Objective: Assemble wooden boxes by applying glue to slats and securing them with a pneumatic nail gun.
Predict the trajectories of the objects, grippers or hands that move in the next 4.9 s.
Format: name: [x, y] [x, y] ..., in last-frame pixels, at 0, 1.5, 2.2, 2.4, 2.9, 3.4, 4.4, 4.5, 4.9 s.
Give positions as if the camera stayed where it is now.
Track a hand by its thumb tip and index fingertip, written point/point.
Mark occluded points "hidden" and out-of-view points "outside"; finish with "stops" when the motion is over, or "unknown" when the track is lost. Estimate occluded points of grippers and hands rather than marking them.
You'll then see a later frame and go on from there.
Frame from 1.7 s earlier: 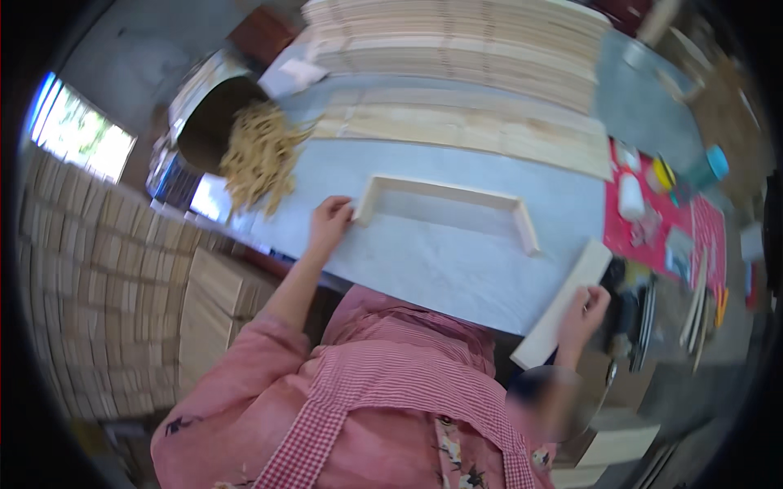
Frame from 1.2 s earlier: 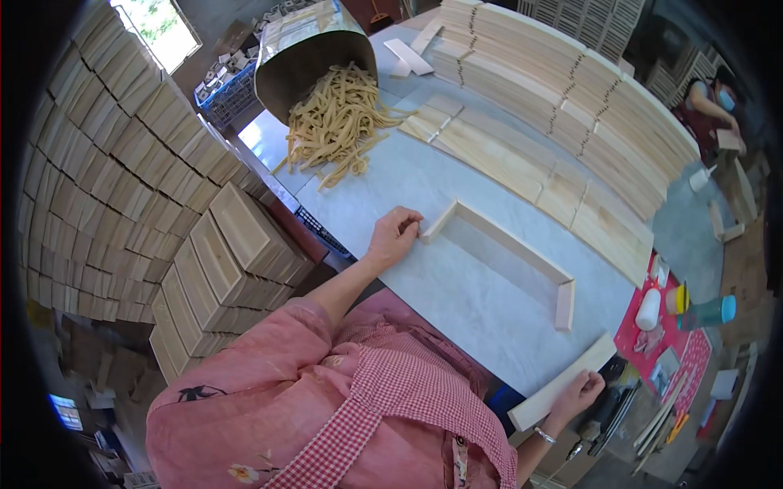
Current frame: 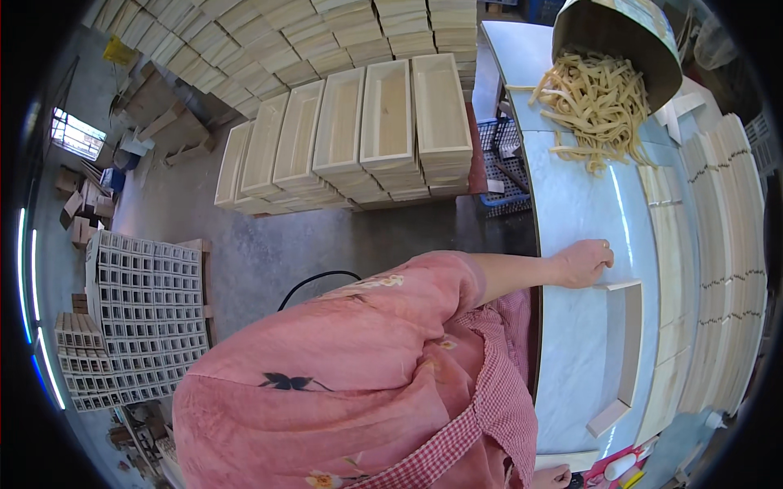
loose wooden slat: [566, 461] hidden hidden hidden hidden hidden [605, 422] [618, 394] [641, 305]
left hand: [599, 262]/[605, 266] [602, 259]/[607, 262] [604, 261]/[609, 264] [605, 263]/[609, 265] [606, 264]/[610, 265] [426, 179]/[435, 170] [592, 402]/[614, 393] [584, 414]/[592, 407] [643, 301]/[640, 306]
right hand: [572, 470]/[573, 470] [581, 446]/[582, 447] [590, 409]/[591, 409] [590, 400]/[591, 400] [591, 383]/[592, 383] [596, 376]/[596, 376] [600, 431]/[604, 435] [607, 410]/[614, 412] [619, 457]/[619, 470]

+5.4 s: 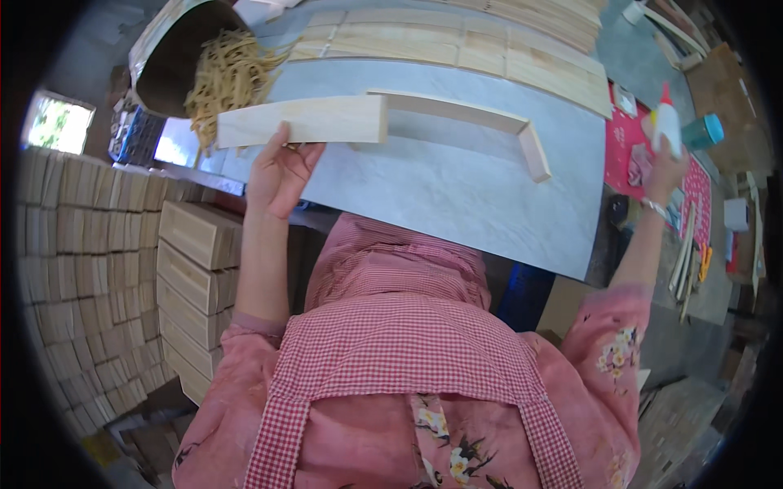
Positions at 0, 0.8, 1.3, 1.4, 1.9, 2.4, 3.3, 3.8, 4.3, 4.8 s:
loose wooden slat: [302, 121] [334, 154] [338, 154] [338, 155] [296, 143] [347, 148] [401, 155] [396, 152] [395, 175] [431, 182]
white glue bottle with red nozzle: [667, 127] [515, 183] [517, 184] [512, 190] [499, 209] [519, 190] [494, 173] [558, 129] [617, 155] [500, 149]
left hand: [284, 129]/[302, 116] [304, 158]/[324, 145] [307, 156]/[323, 145] [307, 157]/[324, 146] [267, 155]/[284, 141] [385, 183]/[387, 176] [414, 192]/[413, 191] [415, 194]/[412, 189] [420, 203]/[428, 207] [444, 220]/[441, 223]
right hand: [656, 134]/[670, 141] [549, 185]/[555, 150] [541, 194]/[557, 154] [537, 200]/[561, 155] [533, 220]/[544, 166] [566, 212]/[556, 153] [521, 214]/[568, 140] [587, 167]/[599, 117] [644, 167]/[653, 135] [529, 149]/[549, 119]

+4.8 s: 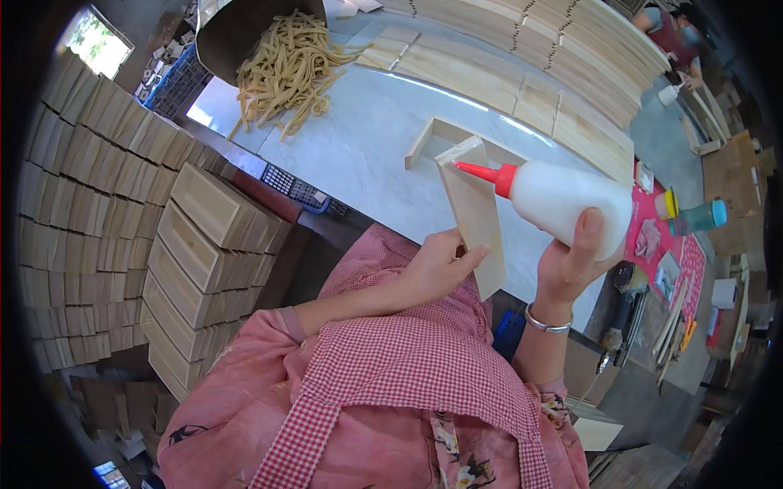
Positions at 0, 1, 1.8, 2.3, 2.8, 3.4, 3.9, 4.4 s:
loose wooden slat: [475, 216] [447, 212] [411, 123] [412, 126] [408, 132] [402, 134] stops
white glue bottle with red nozzle: [563, 203] [613, 219] [655, 173] [654, 179] [652, 201] [653, 211] [654, 202] [654, 189]
left hand: [481, 254]/[474, 257] [449, 229]/[446, 228] [402, 114]/[404, 113] [403, 117]/[405, 117] [399, 121]/[401, 121] [392, 125]/[395, 125] stops
right hand: [589, 209]/[601, 187] [625, 226]/[637, 224] [664, 173]/[662, 189] [663, 178]/[662, 193] [663, 201]/[660, 214] [665, 212]/[661, 223] [664, 204]/[660, 216] [663, 190]/[660, 203]

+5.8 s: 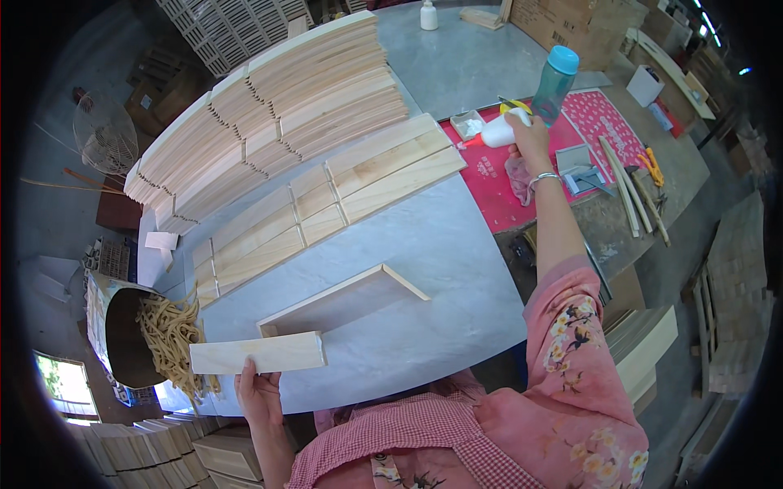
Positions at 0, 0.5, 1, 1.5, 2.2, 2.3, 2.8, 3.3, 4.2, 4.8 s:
loose wooden slat: [257, 355] [253, 359] [259, 354] [279, 355] [311, 373] [321, 382] [312, 374] [361, 408] [341, 347] [342, 344]
white glue bottle with red nozzle: [502, 130] [477, 118] [505, 122] [504, 153] [492, 165] stops
left hand: [243, 361]/[249, 353] [240, 364]/[245, 357] [247, 359]/[251, 351] [274, 363]/[280, 354] [346, 385]/[357, 376] [342, 389]/[352, 378] [303, 389]/[310, 377] [330, 406]/[346, 407] [296, 364]/[267, 319] [298, 359]/[266, 311]
right hand: [505, 117]/[517, 125] [485, 105]/[500, 115] [511, 116]/[526, 118] [510, 146]/[526, 142] [368, 397]/[338, 382] [359, 398]/[330, 386] [349, 431]/[329, 430] [361, 415]/[335, 391] [337, 350]/[328, 344] [338, 349]/[327, 341]

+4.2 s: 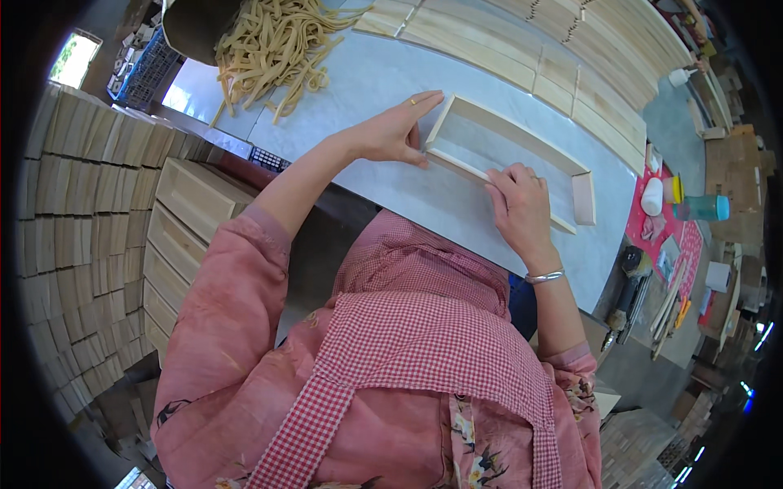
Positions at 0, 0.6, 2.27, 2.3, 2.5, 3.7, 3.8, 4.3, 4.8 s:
loose wooden slat: [499, 187] [501, 184] [508, 187] [508, 188] [503, 189] [503, 202] stops
three-sided wooden box frame: [521, 134] [523, 136] [522, 140] [523, 141] [518, 138] [522, 150] [526, 152] stops
left hand: [422, 160]/[440, 98] [426, 157]/[449, 93] [416, 169]/[437, 99] [417, 171]/[443, 102] [416, 164]/[453, 108] [413, 183]/[447, 130] [412, 180]/[447, 125] [420, 177]/[456, 120] [310, 84]/[316, 71]
right hand: [493, 186]/[490, 174] [489, 185]/[486, 170] [560, 236]/[578, 186] [561, 238]/[578, 193] [559, 237]/[579, 206] [559, 249]/[575, 211] [558, 249]/[574, 213] [559, 250]/[573, 208] [562, 249]/[576, 214]

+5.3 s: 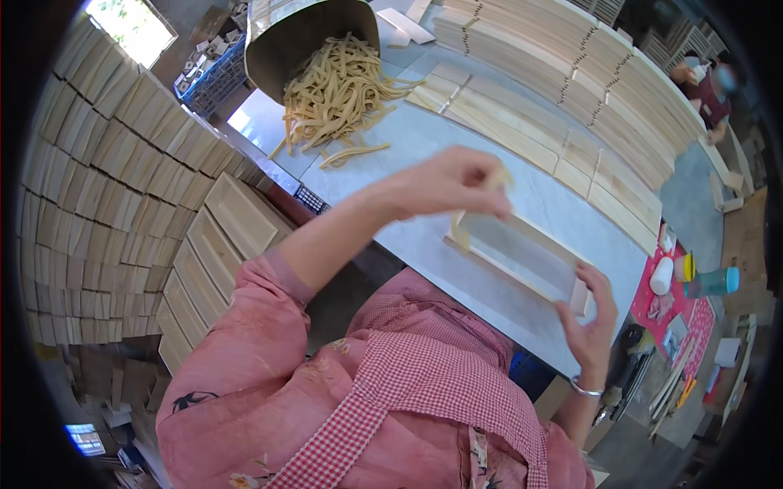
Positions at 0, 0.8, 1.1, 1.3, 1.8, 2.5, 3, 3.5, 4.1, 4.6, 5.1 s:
loose wooden slat: [509, 271] [509, 271] [509, 271] [510, 278] [507, 280] [508, 276] [502, 269] [499, 275] [507, 277] [516, 295] [503, 285]
tan rubber band: [480, 202] [539, 221] [530, 241] [524, 245] [519, 255] [505, 276] hidden hidden hidden hidden hidden
left hand: [501, 211]/[480, 201] [454, 216]/[448, 193] [437, 222]/[439, 194] [425, 244]/[443, 208] [431, 241]/[442, 219] [439, 232]/[450, 224] [538, 304]/[546, 288] [544, 304]/[540, 295] [547, 306]/[572, 307] [516, 274]/[540, 250] [433, 248]/[436, 235]
right hand: [561, 307]/[579, 271] [581, 298]/[601, 302] [581, 308]/[597, 305] [568, 324]/[584, 304] [563, 322]/[579, 304] [560, 316]/[564, 313] [561, 316]/[566, 309] [551, 317]/[558, 311] [579, 317]/[586, 302] [584, 315]/[580, 308] [573, 316]/[571, 309]

